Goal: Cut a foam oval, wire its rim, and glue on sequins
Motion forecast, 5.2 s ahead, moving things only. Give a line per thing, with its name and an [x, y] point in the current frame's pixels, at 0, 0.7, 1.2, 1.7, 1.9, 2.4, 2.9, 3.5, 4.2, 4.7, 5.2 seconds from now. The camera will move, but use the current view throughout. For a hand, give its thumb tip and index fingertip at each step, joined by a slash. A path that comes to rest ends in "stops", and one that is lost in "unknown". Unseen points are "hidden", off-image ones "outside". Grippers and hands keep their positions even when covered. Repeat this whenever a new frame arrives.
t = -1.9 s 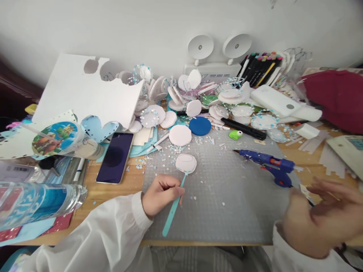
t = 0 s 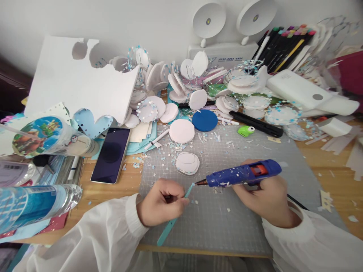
teal tweezers: [175, 216] [175, 216] [177, 216] [183, 215] [187, 216] [254, 209] [243, 170] [233, 174] [227, 178] [227, 184] [231, 186]
blue hot glue gun: [243, 175] [242, 176] [296, 162] [296, 169] stops
white foam oval with wire rim: [188, 162] [188, 162] [188, 162] [188, 162] [188, 162] [188, 162] [189, 165] [191, 169] [188, 176] stops
left hand: [189, 202]/[167, 206] [188, 201]/[166, 206] [190, 200]/[166, 206] [194, 200]/[189, 218] [194, 199]/[180, 219] [186, 195]/[193, 197] [184, 179]/[189, 179] [189, 186]/[188, 187] [189, 187]/[191, 188] [189, 188]/[191, 188] [186, 187]/[191, 186]
right hand: [232, 175]/[237, 171] [232, 175]/[237, 172] [276, 165]/[289, 172] [260, 215]/[263, 224] [210, 230]/[195, 223] [225, 190]/[221, 195] [231, 170]/[235, 172] [220, 175]/[222, 178] [216, 179]/[215, 181] [215, 183]/[210, 182] [217, 185]/[212, 181]

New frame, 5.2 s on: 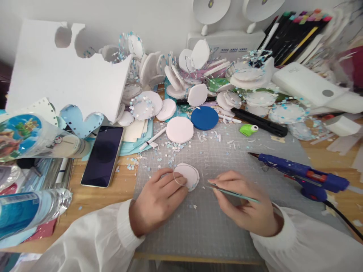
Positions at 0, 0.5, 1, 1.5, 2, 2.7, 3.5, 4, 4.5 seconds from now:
teal tweezers: [233, 193] [228, 188] [228, 186] [239, 184] [225, 208] [219, 216] [218, 218] [223, 186] [222, 188]
white foam oval with wire rim: [186, 177] [187, 173] [186, 173] [186, 168] stops
left hand: [184, 192]/[189, 191] [184, 188]/[195, 185] [183, 188]/[195, 186] [179, 181]/[190, 178] [175, 188]/[187, 179] [168, 190]/[180, 186] [167, 193]/[183, 181] [194, 205]/[195, 192] [188, 202]/[193, 201]
right hand: [217, 191]/[213, 188] [214, 186]/[211, 184] [214, 185]/[211, 184] [226, 187]/[229, 187] [217, 212]/[212, 214] [210, 215]/[204, 221] [210, 215]/[204, 222] [220, 186]/[224, 187] [217, 189]/[220, 189]

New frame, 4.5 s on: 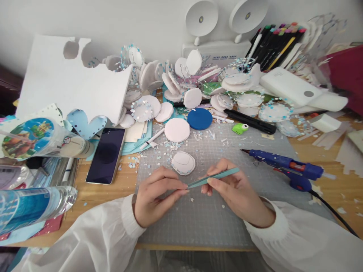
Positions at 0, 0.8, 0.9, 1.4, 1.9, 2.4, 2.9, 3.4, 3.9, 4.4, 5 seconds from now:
teal tweezers: [214, 178] [218, 178] [218, 178] [217, 178] [224, 174] [209, 249] [181, 235] [179, 210] [177, 215] stops
blue hot glue gun: [286, 165] [286, 165] [286, 165] [286, 165] [286, 165] [286, 165] [286, 165] [284, 162] [236, 171] [234, 171] [233, 170]
left hand: [184, 192]/[188, 190] [182, 184]/[187, 184] [184, 183]/[187, 184] [185, 187]/[189, 189] [191, 195]/[196, 196] [210, 227]/[195, 245] [191, 218]/[173, 231] [187, 198]/[168, 204] [183, 206]/[166, 206] stops
right hand: [209, 179]/[212, 179] [213, 180]/[216, 178] [213, 180]/[216, 179] [213, 179]/[217, 179] [219, 176]/[223, 176] [209, 239]/[196, 271] [299, 195]/[339, 186] [260, 164]/[279, 173] [226, 171]/[233, 172] [226, 171]/[230, 168] [224, 171]/[231, 171]

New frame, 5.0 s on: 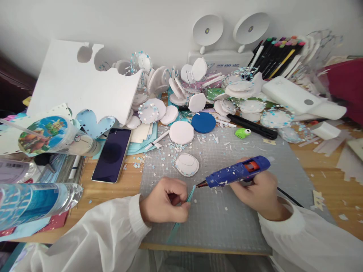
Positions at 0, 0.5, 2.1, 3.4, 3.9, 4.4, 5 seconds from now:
teal tweezers: [182, 213] [182, 214] [212, 231] [257, 154] [230, 162] [222, 169] [223, 170]
blue hot glue gun: [237, 172] [236, 173] [287, 167] stops
white foam oval with wire rim: [187, 164] [187, 164] [187, 164] [186, 168] [189, 179] stops
left hand: [187, 208]/[172, 206] [187, 207]/[173, 206] [212, 208]/[192, 223] [186, 182]/[195, 173] [186, 191]/[192, 186] [188, 191]/[190, 189] [188, 190]/[191, 189]

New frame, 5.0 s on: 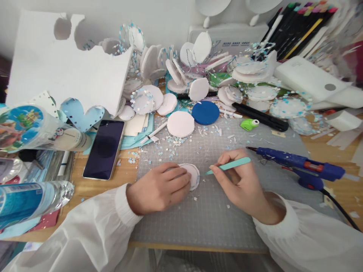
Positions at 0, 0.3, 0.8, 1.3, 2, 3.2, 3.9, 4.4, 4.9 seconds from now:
white foam oval with wire rim: [187, 176] [187, 176] [187, 176] [187, 176] [188, 177] [182, 164] [180, 178] [188, 179] [193, 174]
left hand: [187, 189]/[190, 187] [187, 189]/[189, 187] [187, 190]/[189, 187] [186, 190]/[189, 187] [188, 197]/[199, 179] [173, 186]/[176, 175] [159, 168]/[155, 177] [179, 185]/[185, 172] [193, 161]/[197, 158]
right hand: [212, 168]/[221, 166] [211, 169]/[218, 167] [212, 168]/[219, 165] [212, 167]/[219, 165] [213, 165]/[219, 162] [218, 171]/[225, 173] [220, 164]/[225, 163] [220, 163]/[225, 164] [231, 160]/[232, 163]

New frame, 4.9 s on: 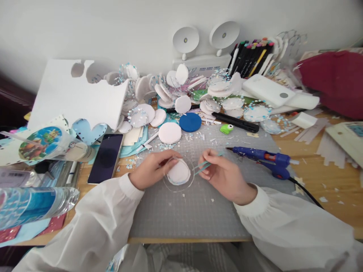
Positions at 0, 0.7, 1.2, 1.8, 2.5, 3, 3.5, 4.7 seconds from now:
teal tweezers: [208, 163] [209, 159] [197, 170] [214, 158] [220, 161] [219, 173] [221, 173] [222, 172]
white foam oval with wire rim: [179, 172] [152, 185] [159, 182] [167, 172] [176, 160] stops
left hand: [178, 161]/[182, 159] [151, 174]/[159, 171] [156, 173]/[164, 167] [164, 165]/[171, 160] [155, 155]/[159, 144] [172, 188]/[172, 196] [171, 187]/[172, 194] [172, 187]/[175, 192]
right hand: [204, 157]/[207, 160] [196, 161]/[200, 159] [184, 172]/[189, 172] [199, 157]/[204, 159] [206, 163]/[213, 165] [206, 176]/[212, 180] [206, 174]/[213, 181] [206, 175]/[214, 179]

